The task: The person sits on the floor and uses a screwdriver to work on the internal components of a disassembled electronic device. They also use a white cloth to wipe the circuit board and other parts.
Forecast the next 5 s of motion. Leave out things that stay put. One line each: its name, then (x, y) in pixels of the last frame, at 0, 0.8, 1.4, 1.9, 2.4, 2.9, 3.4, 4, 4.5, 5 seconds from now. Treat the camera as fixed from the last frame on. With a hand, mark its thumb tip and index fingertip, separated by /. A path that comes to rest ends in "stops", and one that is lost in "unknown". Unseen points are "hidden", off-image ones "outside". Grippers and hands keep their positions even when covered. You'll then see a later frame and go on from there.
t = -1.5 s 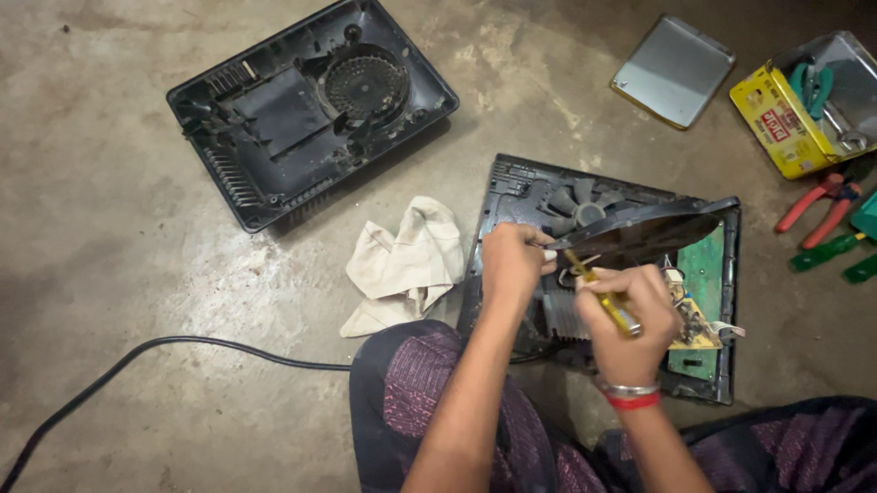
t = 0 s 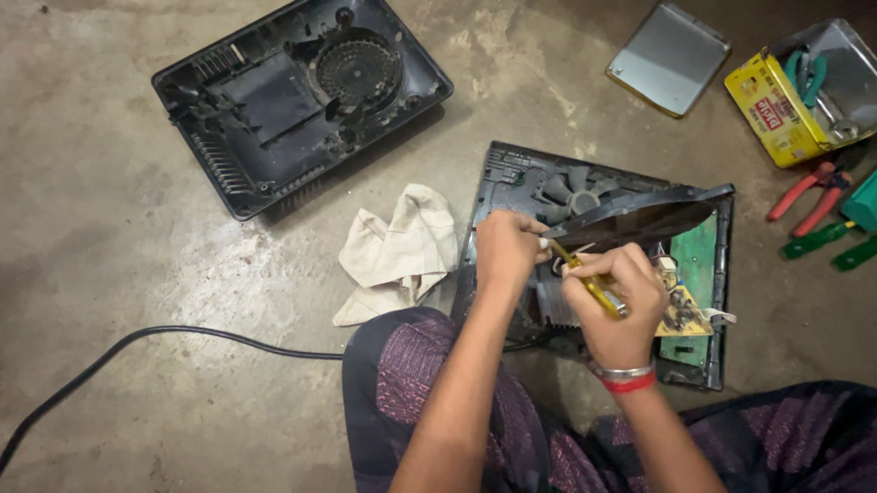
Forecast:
yellow tester screwdriver: (585, 277) (816, 277) (713, 244) (720, 252) (759, 294) (722, 309) (657, 314) (642, 302) (636, 304) (634, 327)
black round induction coil plate: (636, 219) (624, 238) (621, 234) (631, 237) (622, 243) (631, 247) (635, 237) stops
yellow circuit board with heat sink: (655, 301) (655, 301) (655, 301) (655, 301) (655, 301) (655, 301) (655, 301) (616, 320) (609, 317) (610, 315)
left hand: (539, 242)/(547, 230) (536, 240)/(532, 243) (483, 224)/(470, 213) (559, 242)/(547, 232) (544, 239)/(520, 236) (558, 241)/(525, 232) (537, 266)/(513, 215) (551, 351)/(530, 288) (549, 339)/(546, 293) (555, 351)/(543, 307)
right hand: (573, 276)/(584, 275) (790, 262)/(813, 256) (675, 252)/(703, 230) (685, 264)/(709, 237) (783, 276)/(736, 279) (728, 294)/(718, 298) (673, 304)/(672, 300) (663, 286)/(666, 286) (646, 294)/(651, 289) (620, 326)/(636, 317)

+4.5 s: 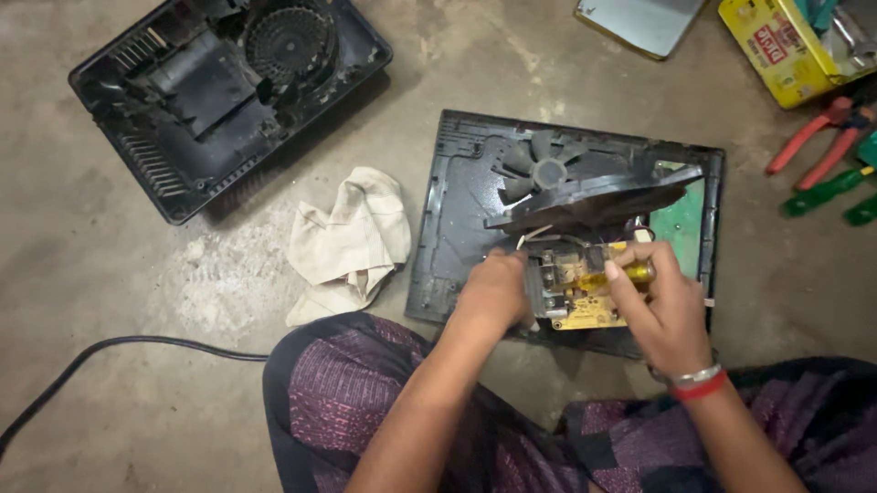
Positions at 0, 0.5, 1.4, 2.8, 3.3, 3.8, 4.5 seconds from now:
yellow tester screwdriver: (602, 279) (600, 303) (603, 282) (588, 258) (563, 271) (569, 272) (775, 260)
left hand: (523, 314)/(520, 264) (527, 326)/(516, 279) (527, 329)/(513, 281) (528, 324)/(512, 283) (525, 326)/(509, 286) (525, 331)/(508, 284) (519, 326)/(503, 261)
right hand: (611, 268)/(619, 261) (586, 303)/(602, 293) (587, 284)/(601, 280) (569, 261)/(597, 247) (552, 270)/(578, 258) (560, 273)/(587, 259) (846, 266)/(854, 261)

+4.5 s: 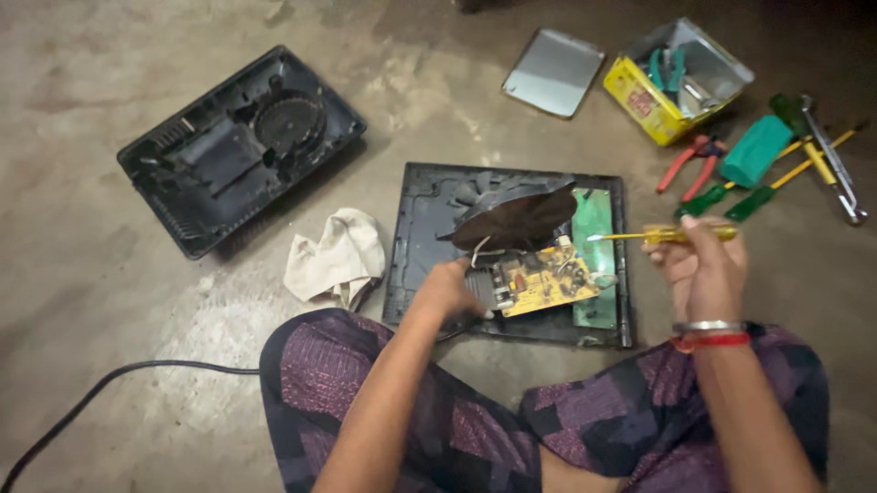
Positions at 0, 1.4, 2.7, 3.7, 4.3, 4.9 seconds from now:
yellow tester screwdriver: (665, 236) (663, 254) (678, 247) stops
white cloth: (336, 259) (350, 201) (471, 286) (461, 307) (442, 309) (429, 299)
black round induction coil plate: (513, 218) (513, 218) (513, 218) (509, 239) (507, 217) (506, 217)
left hand: (483, 317)/(468, 268) (355, 212)/(337, 212) (463, 287)/(466, 268) (484, 289)/(466, 279) (474, 285)/(473, 264) (449, 287)/(463, 269)
right hand: (691, 222)/(699, 219) (667, 244)/(698, 223) (574, 275)/(572, 266) (563, 239)/(548, 209) (554, 207)/(552, 187) (554, 204)/(557, 195)

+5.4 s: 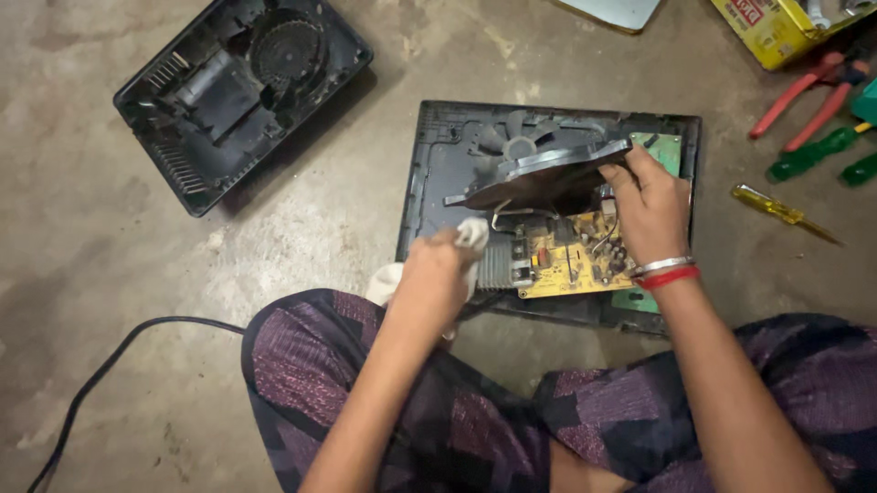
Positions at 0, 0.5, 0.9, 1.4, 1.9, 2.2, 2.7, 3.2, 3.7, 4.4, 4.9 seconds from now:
white cloth: (438, 263) (469, 288) (481, 290) (477, 297) (472, 291) (452, 272) (460, 298) (462, 286) (470, 280) (450, 288) (393, 260)
black round induction coil plate: (541, 178) (538, 180) (536, 176) (533, 178) (527, 178) (529, 175) (526, 175) (527, 181) (524, 176) (527, 180) (533, 170)
left hand: (459, 272)/(481, 256) (505, 288)/(525, 260) (496, 288)/(521, 262) (507, 294)/(520, 282) (432, 259)/(452, 253) (444, 271)/(424, 226) (509, 289)/(509, 273) (508, 260)/(510, 237) (513, 267)/(485, 244) (524, 256)/(502, 239) (329, 232)/(338, 197)

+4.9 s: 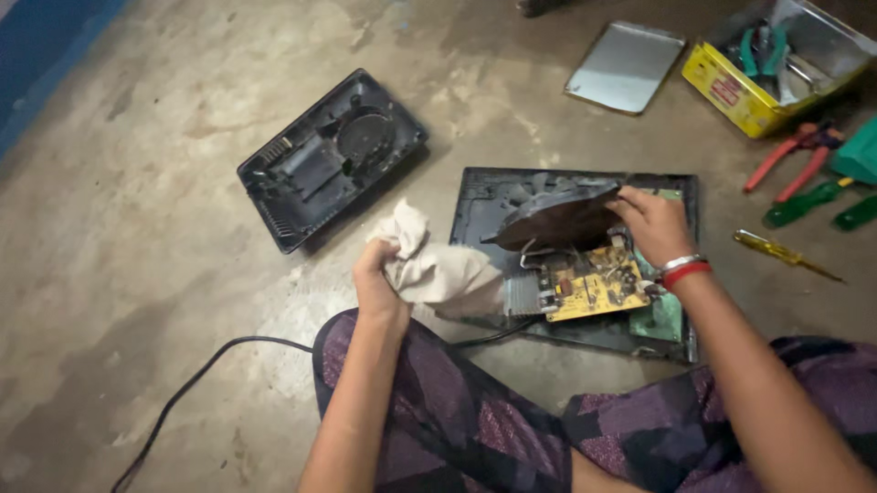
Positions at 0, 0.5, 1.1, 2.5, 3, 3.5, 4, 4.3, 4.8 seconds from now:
white cloth: (436, 267) (459, 254) (516, 290) (507, 306) (497, 300) (498, 280) (561, 305) (556, 311) (549, 317)
left hand: (391, 241)/(399, 218) (458, 256)/(465, 238) (570, 326)/(570, 271) (565, 323)/(577, 308) (558, 316)/(560, 298) (458, 265)/(497, 259) (569, 327)/(560, 295) (620, 327)/(620, 284) (619, 329)/(620, 306)

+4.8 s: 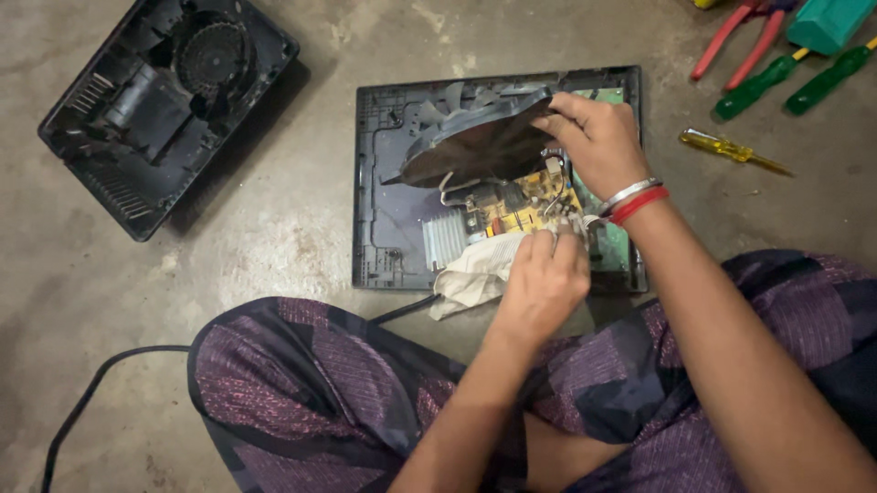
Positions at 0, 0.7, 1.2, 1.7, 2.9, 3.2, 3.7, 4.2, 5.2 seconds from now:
yellow tester screwdriver: (734, 152) (734, 152) (734, 152) (734, 152) (734, 91) (606, 151) (539, 169) (526, 174) (561, 173)
white cloth: (491, 271) (482, 273) (317, 237) (297, 214) stops
black round induction coil plate: (471, 141) (475, 138) (480, 142) (490, 136) (477, 135) (481, 129) (482, 125) (478, 126) (469, 120)
left hand: (573, 268)/(572, 241) (576, 285)/(580, 269) (286, 209)/(267, 184) (332, 175)/(288, 154) (420, 148)/(418, 125) stops
right hand: (543, 121)/(548, 114) (553, 115)/(545, 110) (556, 122)/(544, 113) (567, 118)/(553, 110) (736, 87)/(759, 70) (631, 154)/(673, 104) (563, 181)/(579, 129) (560, 182)/(571, 135) (587, 176)/(619, 142)

